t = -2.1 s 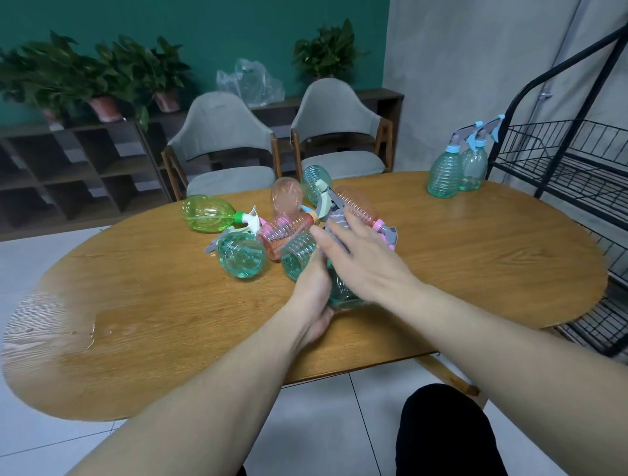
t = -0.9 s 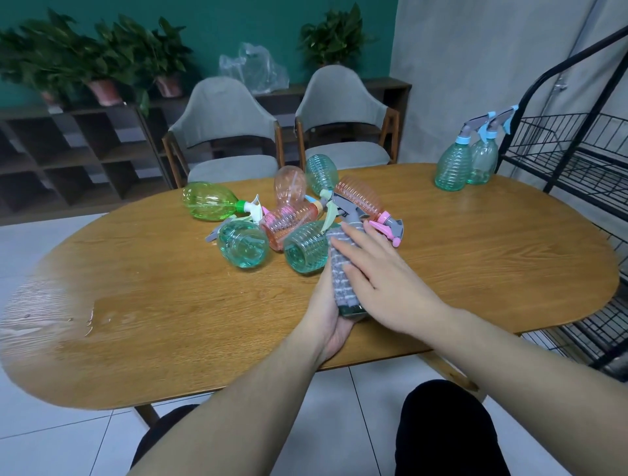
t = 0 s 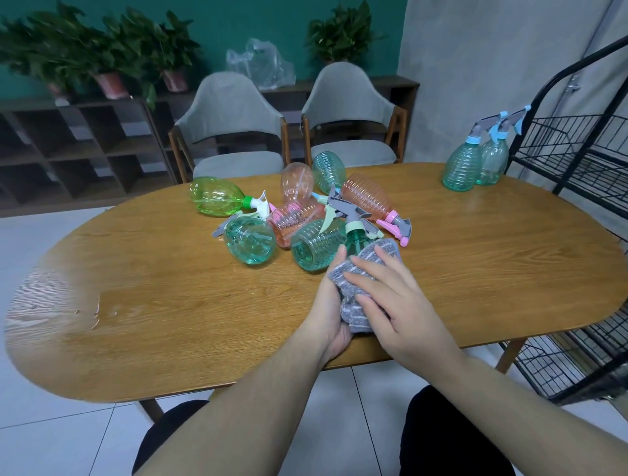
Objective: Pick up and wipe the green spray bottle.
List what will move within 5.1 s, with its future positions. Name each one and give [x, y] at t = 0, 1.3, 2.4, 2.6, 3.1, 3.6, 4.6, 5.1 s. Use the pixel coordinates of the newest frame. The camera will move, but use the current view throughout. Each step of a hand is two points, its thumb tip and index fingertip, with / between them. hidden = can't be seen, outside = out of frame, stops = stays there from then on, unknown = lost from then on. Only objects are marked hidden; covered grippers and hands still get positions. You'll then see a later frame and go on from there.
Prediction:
gray striped cloth: [361, 285] [363, 288] [363, 288] [367, 293] [378, 258] [362, 271] [383, 252] [355, 271]
left hand: [347, 247]/[382, 262] [346, 250]/[379, 257] [337, 252]/[369, 249] [341, 249]/[373, 253] [349, 255]/[374, 253] [344, 256]/[366, 250] stops
right hand: [360, 291]/[344, 272] [362, 294]/[345, 267] [360, 300]/[346, 264] [368, 307]/[351, 273] [383, 237]/[372, 212] [354, 277]/[347, 237] [389, 224]/[379, 201] [349, 281]/[335, 254]

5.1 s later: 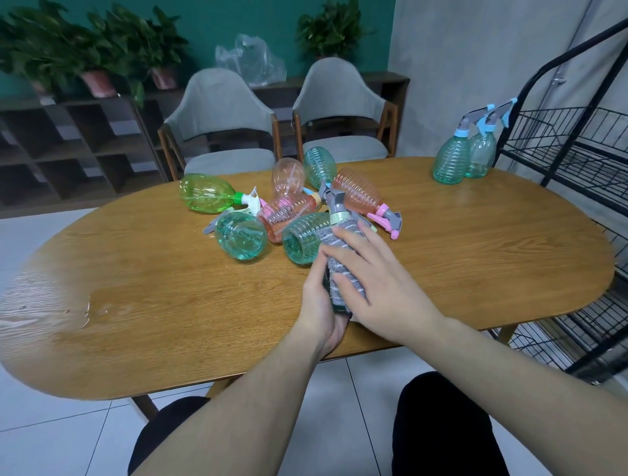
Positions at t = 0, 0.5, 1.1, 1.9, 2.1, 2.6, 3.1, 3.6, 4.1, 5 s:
smooth green spray bottle: [341, 260] [340, 257] [350, 261] [339, 255] [345, 259] [349, 268] [335, 260] [353, 265] [334, 267] [342, 225]
gray striped cloth: [345, 263] [354, 279] [358, 244] [355, 283] [352, 268] [345, 239] [354, 284] [363, 256] [341, 264] [374, 227]
left hand: [330, 248]/[357, 245] [329, 244]/[359, 247] [336, 247]/[363, 241] [327, 240]/[357, 254] [338, 246]/[354, 248] [337, 252]/[359, 244] [321, 248]/[347, 247] [350, 250]/[358, 247] [325, 251]/[354, 251] [334, 212]/[368, 210]
right hand: [339, 272]/[325, 247] [354, 288]/[338, 258] [357, 222]/[346, 198] [355, 301]/[337, 277] [351, 266]/[335, 242] [337, 240]/[332, 209] [355, 294]/[337, 259] [366, 241]/[349, 220] [342, 258]/[327, 231] [380, 212]/[363, 196]

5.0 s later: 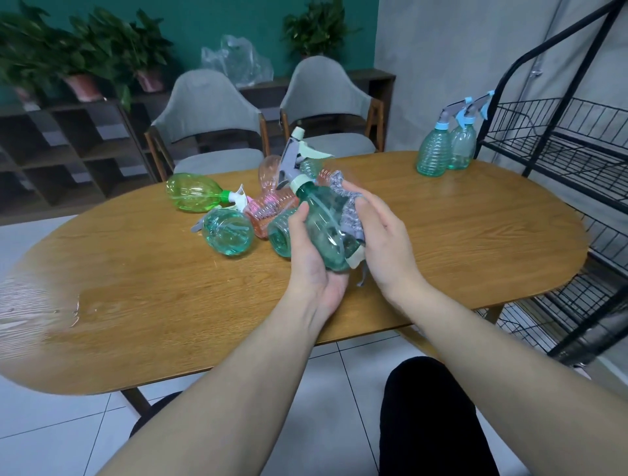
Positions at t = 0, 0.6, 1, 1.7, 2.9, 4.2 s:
smooth green spray bottle: [322, 216] [343, 197] [355, 185] [437, 155] [501, 144] [491, 147]
gray striped cloth: [351, 216] [370, 247] [381, 250] [489, 205] [494, 185] [383, 213]
left hand: [314, 203]/[347, 200] [363, 190]/[331, 191] [382, 201]/[350, 180] [460, 164]/[423, 146] [508, 158]/[488, 139] [319, 200]/[319, 191]
right hand: [357, 201]/[339, 186] [411, 188]/[353, 192] [392, 188]/[372, 204] [498, 187]/[495, 189] [504, 168]/[497, 167] [382, 187]/[384, 187]

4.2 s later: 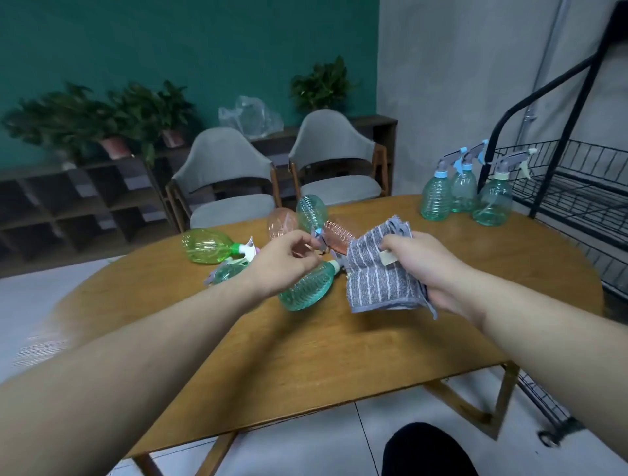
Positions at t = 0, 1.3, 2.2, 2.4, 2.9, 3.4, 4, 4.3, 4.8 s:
ribbed green spray bottle: [310, 286] [313, 286] [325, 304] [327, 302] [329, 300] [329, 298] [323, 295] stops
gray striped cloth: [383, 272] [385, 286] [360, 278] [360, 281] [360, 274] [360, 283] [356, 276] [355, 276] [351, 267]
left hand: [321, 259]/[321, 250] [330, 298]/[314, 248] [339, 306]/[328, 252] [341, 303]/[336, 249] [342, 303]/[336, 250] [342, 303]/[331, 251] [341, 313]/[330, 255] [336, 308]/[324, 251] [335, 307]/[322, 250]
right hand: [380, 247]/[382, 248] [389, 264]/[385, 269] [361, 265]/[345, 258] [364, 273]/[342, 259] [365, 266]/[344, 256] [363, 286]/[345, 272] [358, 267]/[338, 264] [362, 271]/[354, 284] [354, 254]/[352, 265]

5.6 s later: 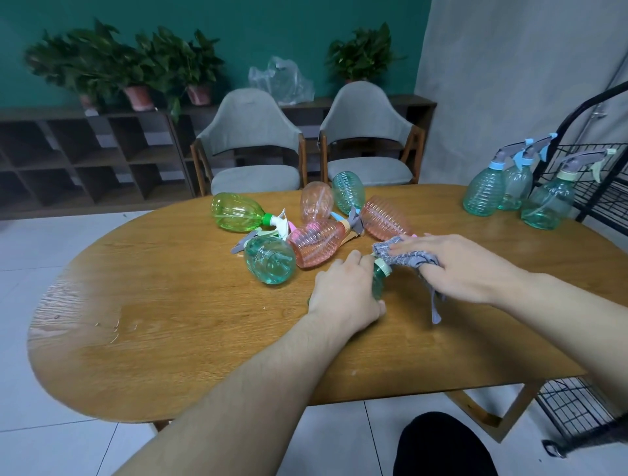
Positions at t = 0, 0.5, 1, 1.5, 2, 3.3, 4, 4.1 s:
ribbed green spray bottle: [365, 287] [366, 290] [365, 295] [354, 292] [346, 295] [338, 293] [336, 288] [332, 291]
gray striped cloth: [410, 261] [413, 262] [402, 259] [413, 251] [431, 244] [391, 281] [352, 247] [333, 260]
left hand: [383, 302]/[368, 258] [384, 302]/[374, 258] [385, 308]/[378, 259] [382, 297]/[374, 256] [377, 304]/[381, 226] [343, 268]/[337, 266] [321, 258]/[348, 266] [318, 259]/[345, 264]
right hand: [418, 262]/[384, 249] [426, 263]/[386, 253] [387, 255]/[400, 258] [408, 242]/[409, 261] [448, 217]/[431, 228] [405, 257]/[397, 262] [345, 245]/[325, 248] [315, 258]/[316, 233]

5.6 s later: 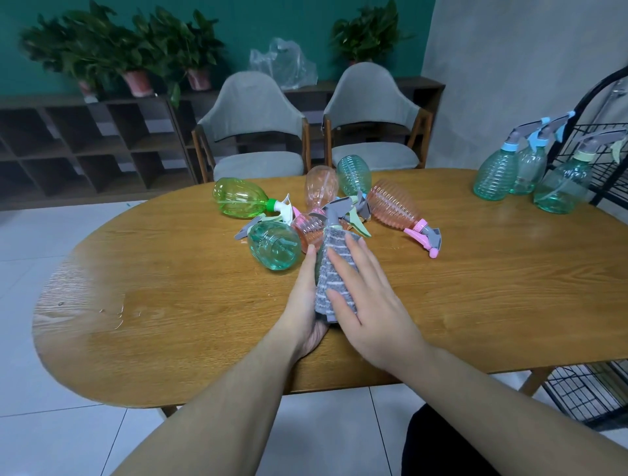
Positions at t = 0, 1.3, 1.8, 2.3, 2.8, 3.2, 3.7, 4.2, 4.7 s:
gray striped cloth: [335, 275] [349, 282] [340, 250] [340, 269] [339, 272] [346, 258] [345, 286] [343, 266] [342, 268]
left hand: [313, 249]/[344, 252] [320, 248]/[349, 257] [328, 256]/[350, 251] [312, 253]/[343, 256] [320, 248]/[342, 251] [325, 255]/[348, 254] [309, 252]/[343, 257] [329, 253]/[346, 251] [317, 254]/[340, 253]
right hand: [330, 288]/[328, 246] [350, 282]/[356, 249] [342, 242]/[345, 215] [343, 263]/[343, 236] [343, 271]/[342, 236] [351, 241]/[351, 217] [350, 288]/[352, 251] [347, 259]/[347, 226] [346, 259]/[344, 228]

